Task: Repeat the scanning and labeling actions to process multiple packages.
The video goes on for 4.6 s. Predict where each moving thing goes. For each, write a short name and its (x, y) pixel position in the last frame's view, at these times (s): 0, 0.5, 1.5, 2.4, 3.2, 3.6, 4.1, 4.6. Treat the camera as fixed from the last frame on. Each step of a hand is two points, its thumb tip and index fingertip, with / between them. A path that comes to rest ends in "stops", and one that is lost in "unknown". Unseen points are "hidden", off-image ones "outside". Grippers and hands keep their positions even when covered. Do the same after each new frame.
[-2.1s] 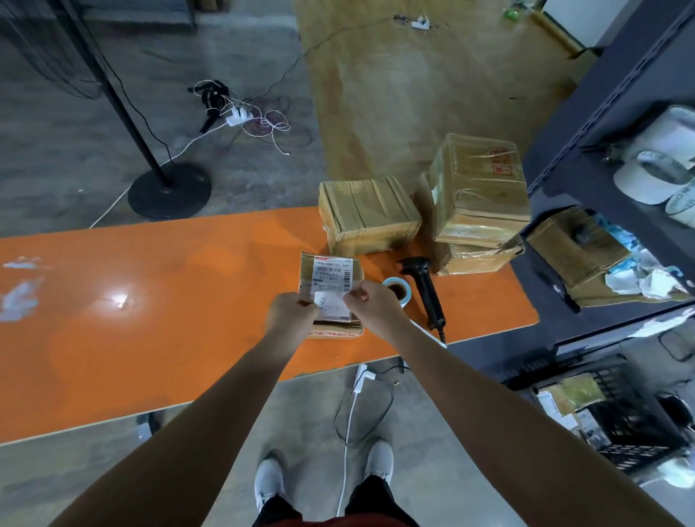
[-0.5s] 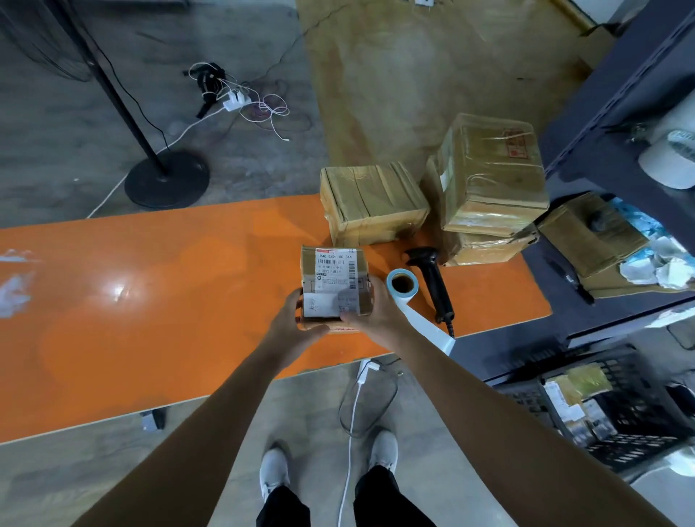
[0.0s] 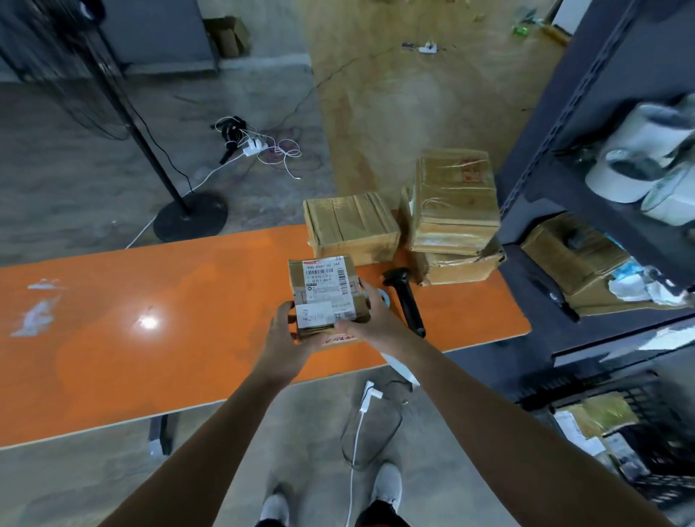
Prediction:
small cardboard box with red print: (327, 297) (420, 365) hidden hidden outside outside outside (679, 458)
small white sticker: (315, 314) (399, 371) hidden hidden outside outside outside (678, 465)
right hand: (342, 330)/(353, 287) (408, 394)/(474, 350) unknown

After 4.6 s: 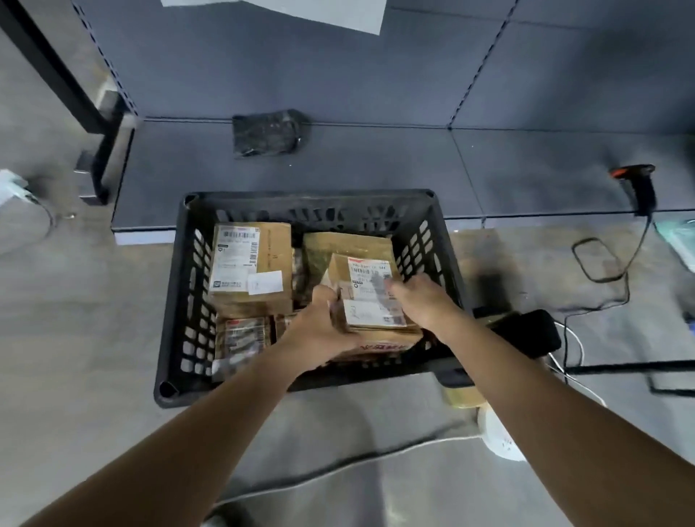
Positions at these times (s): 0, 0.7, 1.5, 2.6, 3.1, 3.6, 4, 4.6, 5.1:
small cardboard box with red print: (369, 301) (374, 324) (399, 322) (394, 317) (394, 317) (394, 317) hidden hidden hidden
left hand: (365, 341)/(342, 302) (357, 321)/(352, 311) (385, 318)/(381, 310) (358, 324)/(352, 229) unknown
right hand: (384, 275)/(394, 298) (375, 288)/(395, 300) (413, 315)/(408, 278) (430, 313)/(440, 243) unknown

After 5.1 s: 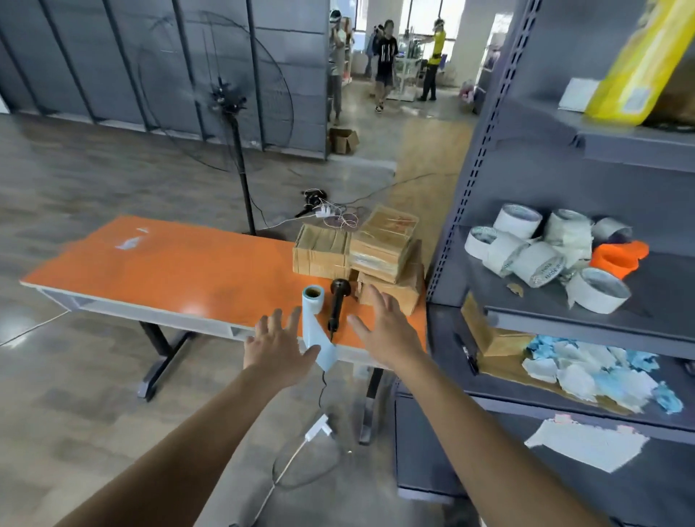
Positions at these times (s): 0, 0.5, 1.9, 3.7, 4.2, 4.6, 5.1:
worn brown cardboard box: (323, 251) (323, 251) (315, 239) (283, 243) (277, 255) (271, 270) (265, 271)
left hand: (318, 341)/(295, 299) (295, 254)/(285, 225) (294, 227)/(298, 228) unknown
right hand: (349, 313)/(368, 281) (311, 239)/(335, 224) (317, 225)/(336, 222) (291, 229)/(303, 241) (284, 257)/(307, 250) (264, 279)/(295, 261) (266, 283)/(294, 254)

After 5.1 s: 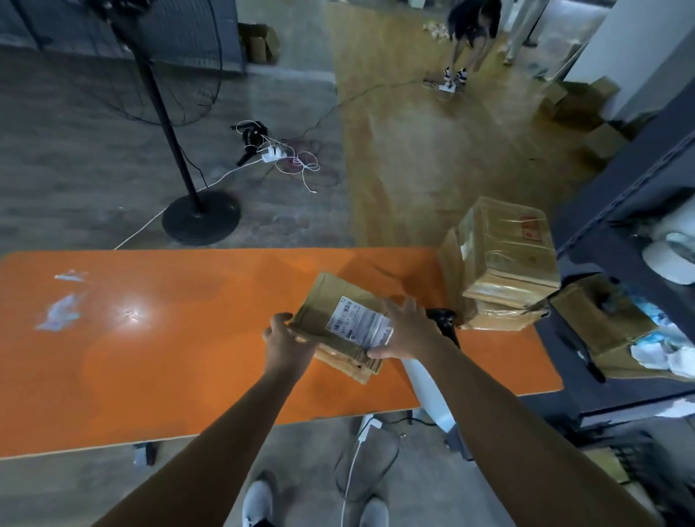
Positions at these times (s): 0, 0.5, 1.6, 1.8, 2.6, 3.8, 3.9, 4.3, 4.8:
black barcode scanner: (443, 323) (443, 323) (461, 336) (473, 334) (401, 321) (468, 333) (468, 336) (463, 336) (457, 335)
left hand: (315, 343)/(293, 320) (343, 352)/(323, 303) (391, 347)/(366, 302) (377, 350)/(353, 306) (343, 359)/(327, 310) (409, 350)/(387, 309) (418, 347)/(397, 309) (426, 347)/(408, 308) (420, 348)/(401, 309)
right hand: (369, 356)/(383, 293) (360, 358)/(387, 310) (451, 356)/(457, 343) (461, 351)/(468, 340) (386, 318)/(392, 328) (451, 337)/(454, 340) (452, 343)/(453, 341) (448, 347)/(450, 345) (444, 335)/(445, 329)

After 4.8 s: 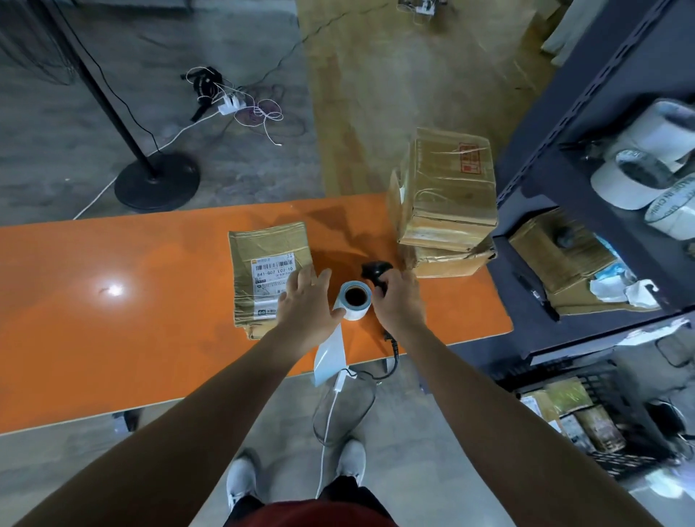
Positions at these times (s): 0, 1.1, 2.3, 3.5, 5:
black barcode scanner: (381, 287) (385, 302) stops
label roll with blue backing: (354, 299) (346, 267) (337, 254) (355, 263) (340, 297)
small white sticker: hidden hidden (322, 254) (346, 254) (257, 297)
left hand: (345, 303)/(326, 263) (324, 275)/(322, 284) (313, 272)/(319, 260) (322, 258)/(329, 261) (234, 307)/(224, 318)
right hand: (379, 287)/(382, 280) (350, 284)/(342, 272) (354, 248)/(350, 243) (361, 279)/(371, 245) (271, 288)/(275, 290)

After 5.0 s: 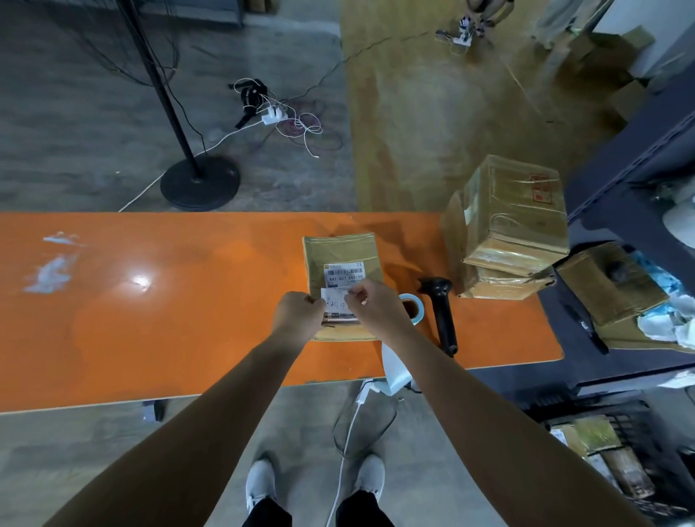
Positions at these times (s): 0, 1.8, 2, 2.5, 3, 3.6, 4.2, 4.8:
worn brown cardboard box: (343, 285) (340, 291) (335, 295) (363, 303) (582, 454) outside hidden hidden
small white sticker: (336, 300) (329, 313) (330, 321) (356, 339) (538, 485) outside outside hidden
left hand: (314, 308)/(310, 317) (321, 299)/(306, 293) (321, 304)/(306, 297) (343, 318)/(331, 312) (548, 467)/(527, 447) outside unknown
right hand: (348, 293)/(349, 295) (360, 307)/(380, 306) (332, 313)/(381, 305) (360, 327)/(415, 315) (553, 500)/(615, 455) outside unknown

